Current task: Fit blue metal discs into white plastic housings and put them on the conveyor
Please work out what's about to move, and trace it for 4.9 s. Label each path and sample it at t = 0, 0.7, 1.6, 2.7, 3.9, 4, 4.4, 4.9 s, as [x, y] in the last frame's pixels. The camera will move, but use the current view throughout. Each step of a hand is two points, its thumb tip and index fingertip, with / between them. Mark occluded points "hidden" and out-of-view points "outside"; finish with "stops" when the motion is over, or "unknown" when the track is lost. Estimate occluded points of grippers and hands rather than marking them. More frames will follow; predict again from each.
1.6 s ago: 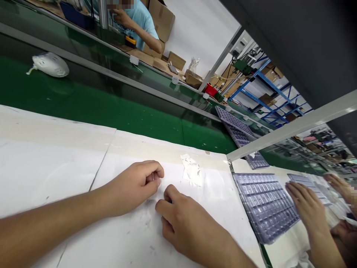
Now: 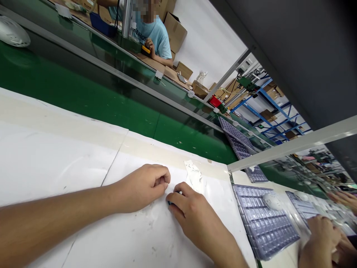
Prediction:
stack of blue metal discs: [169, 203] [171, 204] [174, 202] [179, 183] [179, 189] [180, 188] hidden hidden
white round plastic housing: [273, 201] [273, 201] [273, 201] [286, 203] [179, 176] [178, 181] [180, 184] [179, 188]
blue metal disc: hidden hidden hidden hidden hidden hidden [186, 202] [176, 192]
left hand: [168, 185]/[166, 192] [167, 186]/[165, 192] [167, 185]/[165, 192] [168, 233]/[185, 211] [166, 156]/[168, 176] [168, 157]/[167, 180] [172, 164]/[173, 172] [175, 169]/[170, 183]
right hand: [175, 206]/[167, 209] [178, 208]/[168, 209] [175, 206]/[166, 202] [270, 191]/[275, 188] [181, 195]/[186, 193] [182, 195]/[188, 198] [187, 204]/[179, 201] [177, 194]/[175, 191]

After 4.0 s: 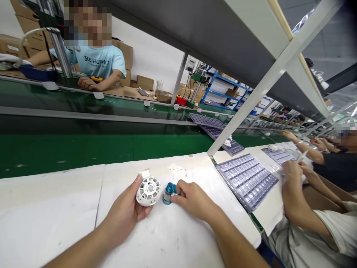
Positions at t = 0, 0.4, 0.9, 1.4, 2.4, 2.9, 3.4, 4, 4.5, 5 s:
white round plastic housing: [149, 191] [151, 192] [150, 195] [156, 204] [134, 164] [125, 131] stops
blue metal disc: hidden [162, 202] [158, 199] [158, 209] [132, 147] [124, 127] hidden hidden hidden hidden
left hand: [145, 174]/[152, 192] [149, 179]/[156, 184] [152, 181]/[155, 194] [160, 204]/[163, 195] [128, 166]/[141, 166] [139, 171]/[146, 172] [141, 172]/[148, 174] [157, 187]/[161, 192] stops
right hand: [174, 198]/[179, 198] [166, 203]/[160, 204] [162, 199]/[159, 199] [163, 205]/[151, 189] [183, 171]/[176, 172] [177, 197]/[169, 184] [178, 193]/[167, 185] [177, 195]/[164, 195] [180, 191]/[172, 185] [174, 192]/[168, 191]

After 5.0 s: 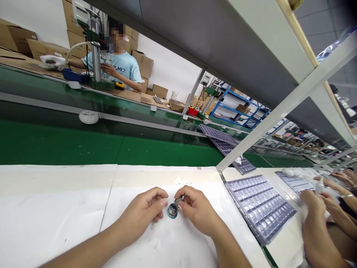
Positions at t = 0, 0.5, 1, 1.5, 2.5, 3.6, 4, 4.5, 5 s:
right hand: [182, 203]/[175, 201] [171, 224]/[164, 207] [175, 217]/[163, 216] [177, 219]/[166, 218] [178, 218]/[168, 221] [178, 220]/[169, 213] stops

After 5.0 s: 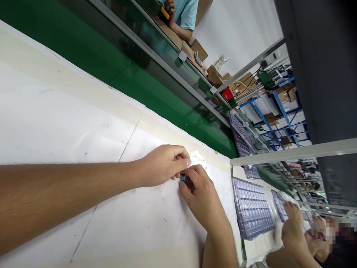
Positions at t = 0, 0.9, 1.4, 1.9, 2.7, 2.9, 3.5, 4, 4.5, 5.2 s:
stack of blue metal discs: [183, 178] [185, 179] [186, 178] [186, 178] [186, 177] [186, 177] [187, 177] [186, 179] [182, 177] [183, 170]
left hand: [190, 162]/[189, 169] [193, 162]/[189, 170] [194, 162]/[190, 170] [193, 162]/[190, 170] [193, 161]/[189, 170] [193, 161]/[189, 170] [193, 161]/[189, 170] [192, 161]/[188, 170] [192, 160]/[188, 169] [191, 173]/[193, 173]
right hand: [185, 183]/[178, 176] [188, 185]/[181, 177] [188, 185]/[184, 174] [185, 183]/[185, 182] [187, 183]/[187, 178] [186, 182]/[186, 178] [186, 182]/[184, 175] [185, 184]/[181, 174] [179, 184]/[177, 174] [186, 185]/[187, 164]

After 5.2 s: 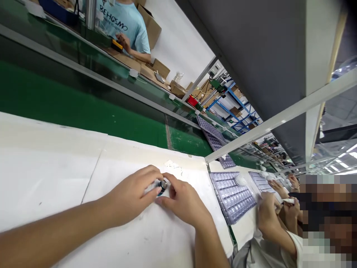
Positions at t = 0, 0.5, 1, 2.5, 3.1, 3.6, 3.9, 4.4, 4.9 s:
stack of blue metal discs: [162, 186] [163, 179] [166, 194] [161, 194] stops
white round plastic housing: [241, 180] [253, 181] [250, 173] [157, 178] [156, 178] [155, 173] stops
blue metal disc: hidden hidden hidden [170, 185] [169, 178] [174, 175] [170, 176] [158, 180] [158, 178]
left hand: [162, 187]/[167, 187] [156, 214]/[173, 194] [165, 196]/[174, 196] [154, 162]/[156, 182] [153, 161]/[158, 174] [153, 160]/[158, 164] [155, 162]/[156, 170] [157, 165]/[156, 172] [157, 167]/[158, 169]
right hand: [164, 200]/[163, 179] [247, 178]/[251, 179] [242, 172]/[249, 172] [174, 187]/[167, 186] [172, 179]/[170, 184] [176, 172]/[172, 183] [171, 178]/[169, 174] [162, 182]/[156, 179] [160, 180]/[163, 172]

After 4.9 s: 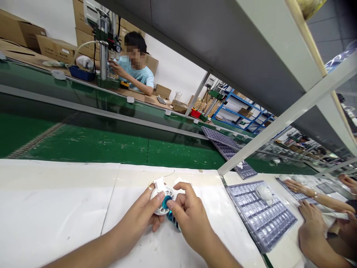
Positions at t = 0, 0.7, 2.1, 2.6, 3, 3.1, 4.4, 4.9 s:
white round plastic housing: [162, 199] [171, 206] [152, 129] [152, 129] [152, 129] [152, 129] [152, 129] hidden
blue metal disc: [167, 202] [169, 218] [144, 128] hidden hidden hidden hidden hidden
white round plastic housing: [264, 194] [264, 194] [264, 189] [168, 204] [168, 209] [169, 210] [166, 223] [153, 152]
blue metal disc: hidden hidden hidden hidden [189, 214] [189, 220] [169, 231] hidden
left hand: [164, 191]/[167, 191] [167, 213]/[168, 195] [156, 175]/[157, 181] [164, 187]/[173, 198] [165, 190]/[174, 199] [166, 193]/[175, 195] [177, 218]/[178, 203] [145, 163]/[150, 167]
right hand: [170, 203]/[172, 193] [170, 229]/[165, 189] [249, 185]/[262, 182] [187, 224]/[182, 210] [192, 217]/[185, 218] [193, 220]/[187, 214] [180, 236]/[169, 204] [278, 188]/[283, 187]

